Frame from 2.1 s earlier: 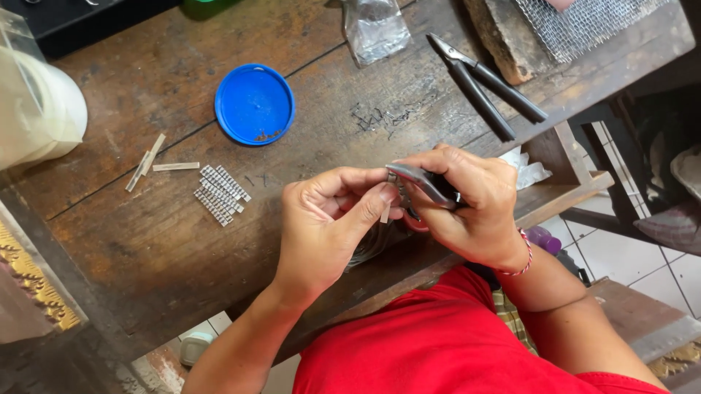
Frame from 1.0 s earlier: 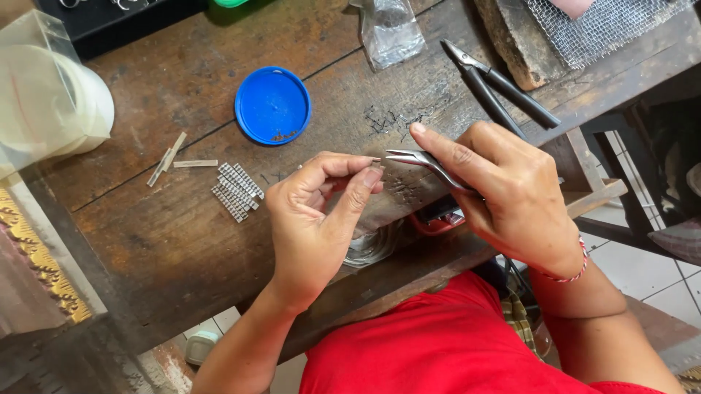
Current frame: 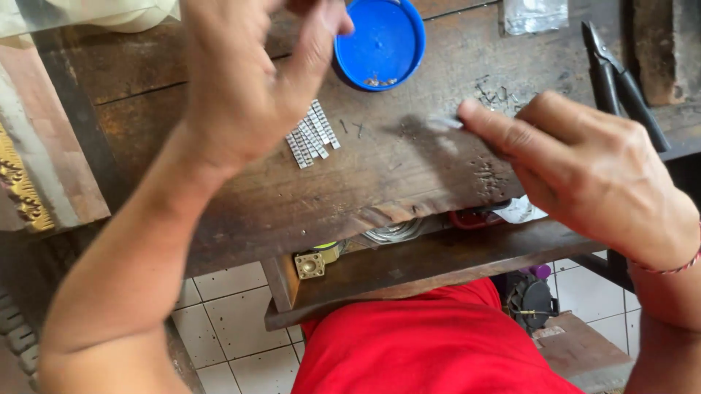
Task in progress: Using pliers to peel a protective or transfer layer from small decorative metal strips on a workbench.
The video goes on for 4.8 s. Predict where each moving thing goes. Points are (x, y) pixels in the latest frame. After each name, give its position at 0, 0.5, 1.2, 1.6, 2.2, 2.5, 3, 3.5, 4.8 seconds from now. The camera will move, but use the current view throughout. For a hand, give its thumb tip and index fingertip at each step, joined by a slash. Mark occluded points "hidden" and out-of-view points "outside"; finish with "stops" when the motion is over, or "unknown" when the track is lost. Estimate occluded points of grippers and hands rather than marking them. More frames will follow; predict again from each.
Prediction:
needle-nose pliers with black handles: (487, 134) (489, 130) (475, 141) (483, 140) (466, 157) (459, 154) (455, 154) (457, 155) (459, 158)
small decorative metal strip: hidden hidden (398, 139) (380, 87) (412, 120) (413, 114) (405, 108) (403, 115) (401, 122)
right hand: (508, 135)/(469, 108) (520, 119)/(445, 121) (482, 130)/(429, 129) (491, 132)/(466, 115) (451, 152)/(445, 113) (458, 149)/(442, 115) (457, 150)/(440, 114) (471, 146)/(442, 116) (470, 146)/(439, 121)

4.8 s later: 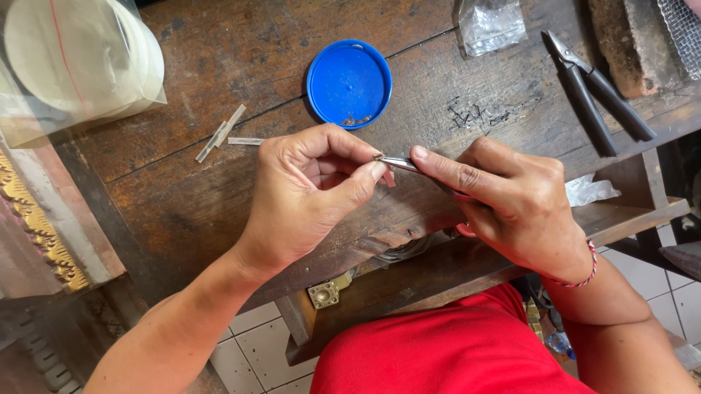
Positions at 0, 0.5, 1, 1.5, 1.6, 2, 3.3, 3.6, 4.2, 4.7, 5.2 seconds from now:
needle-nose pliers with black handles: (447, 186) (445, 183) (462, 179) (421, 155) (418, 160) (396, 169) (410, 174) (413, 193) (511, 199) (546, 199) (551, 223)
small decorative metal strip: (382, 166) (385, 153) (288, 103) (240, 81) (238, 81) (240, 87) (251, 88) (248, 86) (283, 121) (465, 196) (486, 216)
left hand: (384, 168)/(381, 166) (383, 159)/(382, 154) (287, 106)/(287, 114) (234, 79)/(235, 98) (234, 77)/(233, 97) (238, 84)/(234, 106) (245, 87)/(245, 102) (248, 88)/(240, 106) (277, 123)/(274, 130) (457, 198)/(461, 206) (481, 219)/(482, 225)
right hand: (457, 171)/(420, 155) (459, 177)/(425, 147) (475, 160)/(434, 139) (439, 183)/(376, 155) (402, 233)/(374, 161) (405, 197)/(351, 160) (441, 193)/(374, 159) (418, 196)/(368, 168) (534, 183)/(486, 166) (568, 202)/(508, 184) (570, 215)/(515, 202)

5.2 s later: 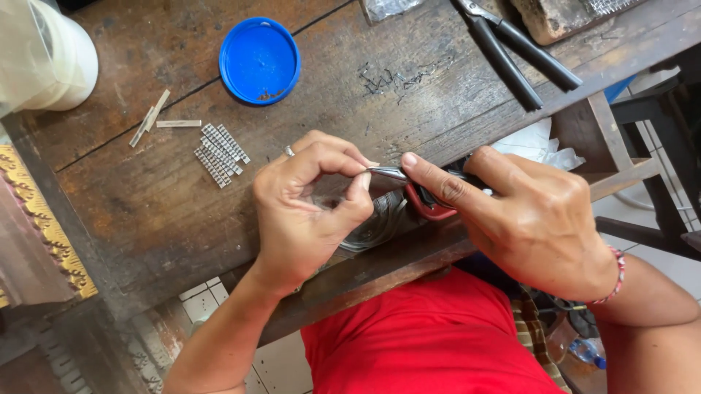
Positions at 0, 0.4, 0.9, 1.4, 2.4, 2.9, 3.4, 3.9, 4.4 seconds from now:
needle-nose pliers with black handles: (451, 180) (426, 190) (414, 201) (410, 204) (409, 200) (409, 201) (417, 199) (424, 193) (395, 191)
small decorative metal strip: (367, 171) (345, 172) (343, 175) (345, 177) (344, 171) (344, 172) (355, 190) (357, 185) (342, 177)
left hand: (365, 175)/(361, 178) (343, 173)/(335, 179) (343, 177)/(335, 185) (345, 184)/(340, 185) (344, 177)/(341, 180) (344, 177)/(341, 181) (355, 184)/(352, 185) (349, 177)/(350, 169) (332, 169)/(332, 168)
right hand: (473, 171)/(410, 159) (439, 187)/(397, 167) (436, 193)/(395, 167) (411, 200)/(387, 169) (414, 194)/(386, 164) (417, 190)/(387, 164) (430, 189)/(390, 162) (430, 183)/(396, 157) (408, 185)/(374, 154)

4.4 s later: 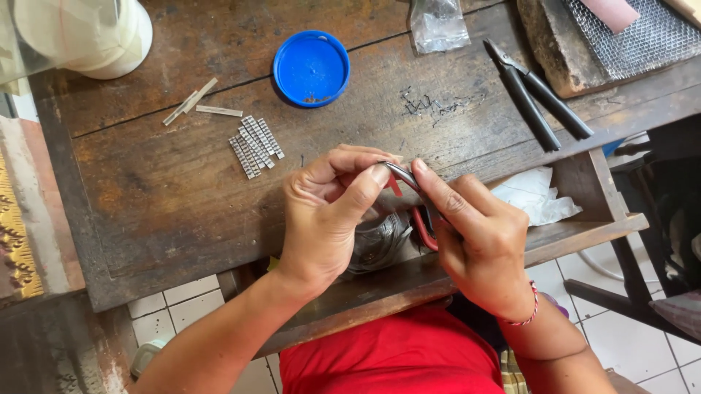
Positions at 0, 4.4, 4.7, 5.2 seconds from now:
needle-nose pliers with black handles: (432, 206) (425, 119) (423, 101) (419, 128)
small decorative metal strip: (392, 181) hidden (331, 108) (328, 103)
right hand: (442, 202)/(419, 167) (451, 105)/(368, 121) (438, 76)/(363, 98) (442, 113)/(373, 121)

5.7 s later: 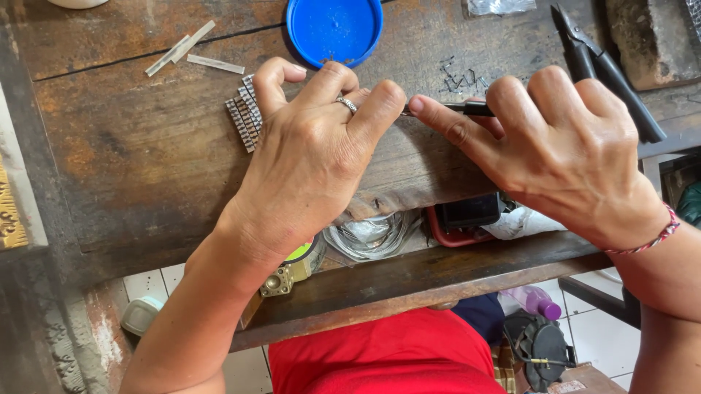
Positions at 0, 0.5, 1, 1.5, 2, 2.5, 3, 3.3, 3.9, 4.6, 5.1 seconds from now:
needle-nose pliers with black handles: (469, 108) (487, 105) (483, 119) (491, 119) (480, 124) (469, 116) (461, 118) (471, 107) (460, 119) stops
small decorative metal strip: (368, 56) (368, 46) (356, 57) (360, 80) (366, 79) (312, 48) (346, 68) (346, 69) (348, 69) (355, 72) (380, 86)
left hand: (354, 105)/(389, 102) (364, 49)/(368, 52) (351, 48)/(343, 53) (355, 74)/(354, 84) (362, 76)/(361, 86) (300, 53)/(307, 63) (335, 81)/(343, 85) (338, 80)/(342, 84) (337, 78)/(341, 84) (344, 80)/(344, 86) (368, 95)/(372, 95)
right hand: (489, 100)/(406, 91) (494, 101)/(457, 68) (502, 95)/(452, 83) (498, 104)/(454, 83) (504, 90)/(440, 95) (490, 95)/(413, 101) (490, 94)/(409, 98) (498, 87)/(421, 85) (494, 114)/(408, 103) (493, 113)/(411, 106) (483, 107)/(405, 102)

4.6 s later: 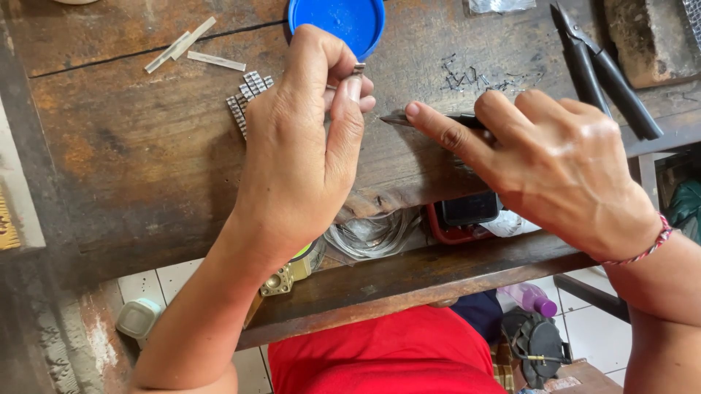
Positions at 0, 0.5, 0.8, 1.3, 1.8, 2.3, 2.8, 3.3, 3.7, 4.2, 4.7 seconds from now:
needle-nose pliers with black handles: (462, 120) (465, 117) (463, 120) (494, 125) (499, 134) (501, 135) (499, 138) (498, 140) (494, 141) (528, 80) (525, 89)
small decorative metal strip: (358, 70) (382, 84) (390, 89) (376, 78) (421, 105) (416, 100) (412, 106) (418, 117) (419, 106) (364, 86) (374, 92)
left hand: (347, 78)/(347, 85) (371, 94)/(374, 94) (378, 100)/(379, 98) (371, 73)/(370, 76) (418, 106)/(409, 108) (417, 107)/(407, 105) (413, 108)/(406, 105) (419, 119)/(410, 116) (416, 108)/(410, 117) (355, 86)/(352, 92) (368, 89)/(365, 98)
right hand: (492, 111)/(411, 105) (483, 105)/(406, 101) (472, 104)/(402, 102) (485, 120)/(457, 84) (480, 132)/(457, 90) (480, 134)/(456, 92) (498, 125)/(458, 92) (498, 125)/(460, 94) (493, 113)/(461, 92) (557, 53)/(460, 81) (550, 57)/(446, 88)

